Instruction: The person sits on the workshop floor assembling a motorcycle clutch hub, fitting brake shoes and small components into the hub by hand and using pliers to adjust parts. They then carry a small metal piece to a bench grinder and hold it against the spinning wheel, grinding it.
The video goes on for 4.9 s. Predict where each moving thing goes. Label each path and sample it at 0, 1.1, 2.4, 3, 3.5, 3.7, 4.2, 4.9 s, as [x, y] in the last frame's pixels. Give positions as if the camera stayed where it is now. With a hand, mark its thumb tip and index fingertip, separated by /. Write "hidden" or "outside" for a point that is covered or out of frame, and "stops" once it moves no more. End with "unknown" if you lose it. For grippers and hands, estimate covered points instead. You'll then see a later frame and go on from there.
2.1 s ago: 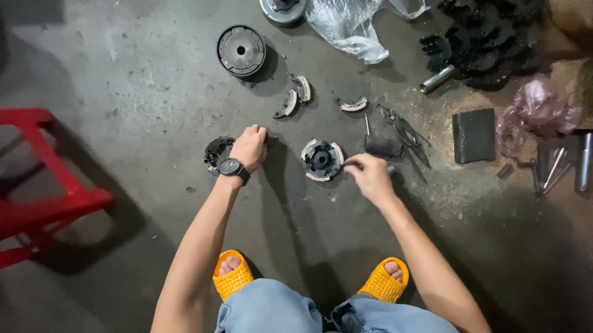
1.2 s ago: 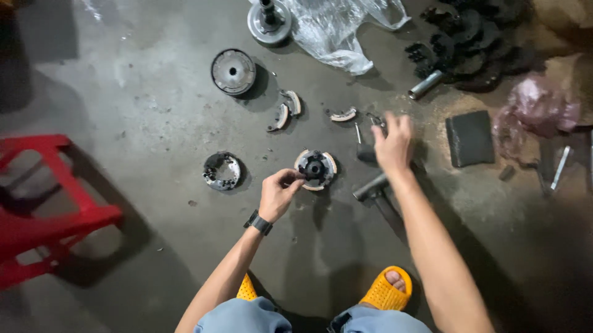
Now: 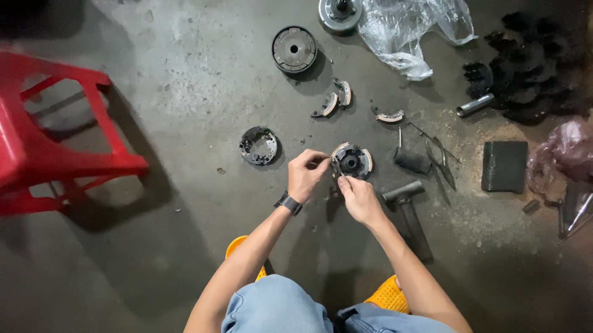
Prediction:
round clutch hub with shoes: [351, 162] [351, 162] [351, 163] [343, 177] [342, 177] [343, 177] [340, 173] [339, 168]
silver slip-joint pliers: [338, 172] [354, 177] [378, 150] [375, 160] [366, 179] [363, 174] [352, 174] [353, 174]
left hand: [327, 159]/[326, 157] [345, 172]/[341, 165] [333, 152]/[332, 149] [337, 158]/[334, 156] [341, 156]/[337, 155] [342, 160]/[337, 158] [334, 167]/[340, 157] [335, 165]/[340, 156]
right hand: [341, 178]/[343, 187] [356, 177]/[358, 182] [377, 157]/[382, 160] [373, 167]/[376, 180] [366, 179]/[362, 187] [365, 176]/[362, 174] [358, 169]/[350, 176] [357, 168]/[352, 177]

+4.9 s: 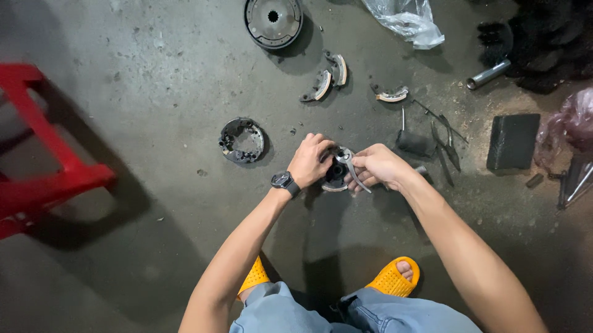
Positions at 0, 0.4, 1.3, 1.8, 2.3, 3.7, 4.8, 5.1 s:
silver slip-joint pliers: [350, 166] [371, 152] [421, 170] [420, 192] [372, 176] [364, 181] [350, 161] [351, 160]
small metal retaining clip: hidden hidden [391, 189] [388, 214] [310, 158] hidden hidden hidden
left hand: [330, 157]/[335, 146] [344, 137]/[339, 134] [375, 187]/[387, 184] [373, 239]/[382, 227] [308, 159]/[307, 156] [332, 146]/[328, 144] [330, 158]/[330, 147] [330, 158]/[330, 146]
right hand: [355, 159]/[348, 167] [375, 161]/[365, 161] [405, 188]/[401, 189] [397, 210]/[394, 201] [371, 183]/[365, 184] [367, 177]/[362, 185] [351, 150]/[352, 160] [350, 153]/[352, 163]

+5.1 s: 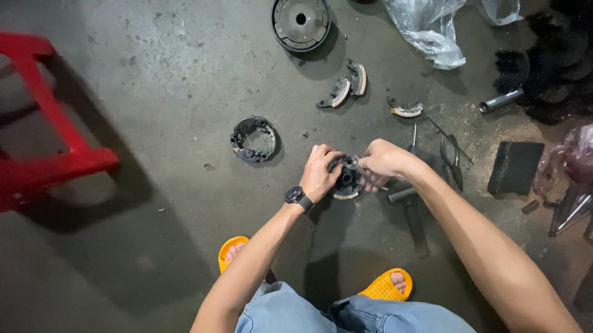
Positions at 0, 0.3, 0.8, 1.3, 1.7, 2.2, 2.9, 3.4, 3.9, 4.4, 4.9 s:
round clutch hub with shoes: [346, 179] [346, 180] [348, 183] [357, 193] [374, 202] [362, 201] [365, 211] stops
silver slip-joint pliers: [360, 170] [361, 169] [359, 168] [360, 147] [409, 157] [420, 183] [373, 186] [370, 183] [374, 188] [375, 186] [400, 181]
small metal retaining clip: [305, 135] [305, 135] [305, 135] [305, 135] [305, 135] [310, 136] [317, 137] [362, 169] [373, 183] [377, 188] [375, 188]
left hand: [340, 166]/[342, 155] [340, 166]/[342, 155] [341, 165]/[343, 156] [343, 205]/[334, 161] [355, 197]/[380, 177] [330, 182]/[318, 158] [313, 139]/[308, 132] [355, 170]/[355, 163] [368, 183]/[363, 180] [373, 189]/[368, 184] [364, 179]/[367, 175]
right hand: [361, 163]/[360, 173] [360, 162]/[365, 176] [360, 161]/[368, 175] [373, 149]/[371, 144] [417, 162]/[408, 163] [406, 182]/[405, 175] [372, 193]/[365, 194] [370, 192]/[367, 199] [372, 197]/[373, 203] [380, 195]/[376, 204] [388, 189]/[378, 188]

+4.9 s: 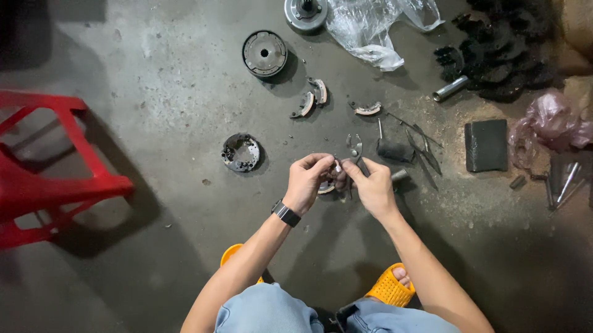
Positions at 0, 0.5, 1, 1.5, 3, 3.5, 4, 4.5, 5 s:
round clutch hub with shoes: [326, 182] [326, 182] [326, 182] [326, 182] [324, 171] [318, 168] stops
silver slip-joint pliers: [358, 155] [358, 156] [340, 173] [336, 171] [344, 178] [332, 168] stops
left hand: [327, 159]/[332, 157] [337, 167]/[338, 167] [324, 157]/[327, 156] [328, 164]/[323, 160] [315, 161]/[314, 154] stops
right hand: [347, 163]/[342, 166] [351, 166]/[350, 174] [344, 171]/[340, 183] [338, 173]/[346, 187] [343, 170]/[339, 169] [333, 159]/[330, 172] stops

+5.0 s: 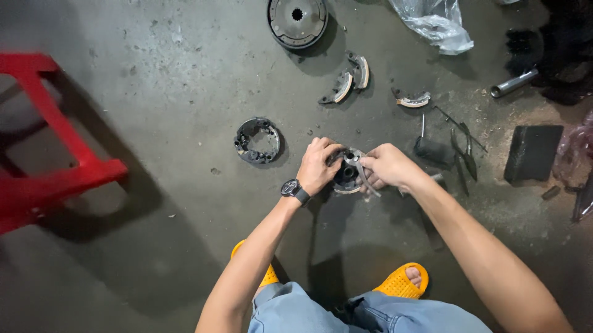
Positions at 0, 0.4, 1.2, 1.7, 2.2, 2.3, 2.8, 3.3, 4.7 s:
round clutch hub with shoes: [347, 173] [347, 172] [348, 173] [349, 172] [352, 175] [355, 176] [363, 185] [370, 202] [370, 202]
silver slip-joint pliers: [359, 167] [361, 165] [361, 164] [360, 161] [373, 151] [380, 133] [380, 143] [412, 175] [383, 183]
small metal retaining clip: [309, 132] [309, 132] [309, 132] [309, 132] [309, 132] [309, 132] hidden hidden [380, 181]
left hand: [340, 160]/[343, 148] [340, 160]/[343, 148] [341, 160]/[344, 149] [340, 159]/[344, 148] [356, 198]/[331, 155] [355, 194]/[332, 153] [354, 194]/[331, 152] [305, 127]/[306, 123] [376, 181]/[372, 177]
right hand: [363, 158]/[361, 171] [363, 157]/[362, 167] [364, 157]/[362, 167] [362, 158]/[365, 171] [376, 154]/[366, 161] [381, 136]/[372, 142] [384, 151]/[378, 148] [400, 187]/[395, 188] [382, 194]/[387, 200]

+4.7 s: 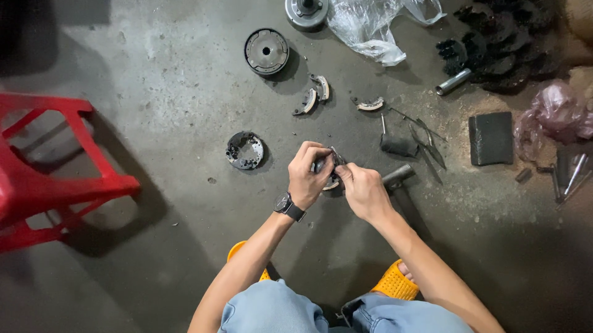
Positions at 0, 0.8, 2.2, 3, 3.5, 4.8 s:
silver slip-joint pliers: [340, 160] [342, 163] [357, 148] [362, 170] [354, 161] [356, 155]
left hand: [330, 156]/[326, 151] [334, 160]/[328, 156] [313, 178]/[310, 176] [330, 149]/[325, 145] [327, 142]/[322, 141] [330, 149]/[325, 148]
right hand: [338, 167]/[348, 177] [346, 168]/[349, 182] [355, 155]/[354, 158] [357, 175]/[356, 184] [353, 168]/[354, 173] [358, 158]/[355, 168]

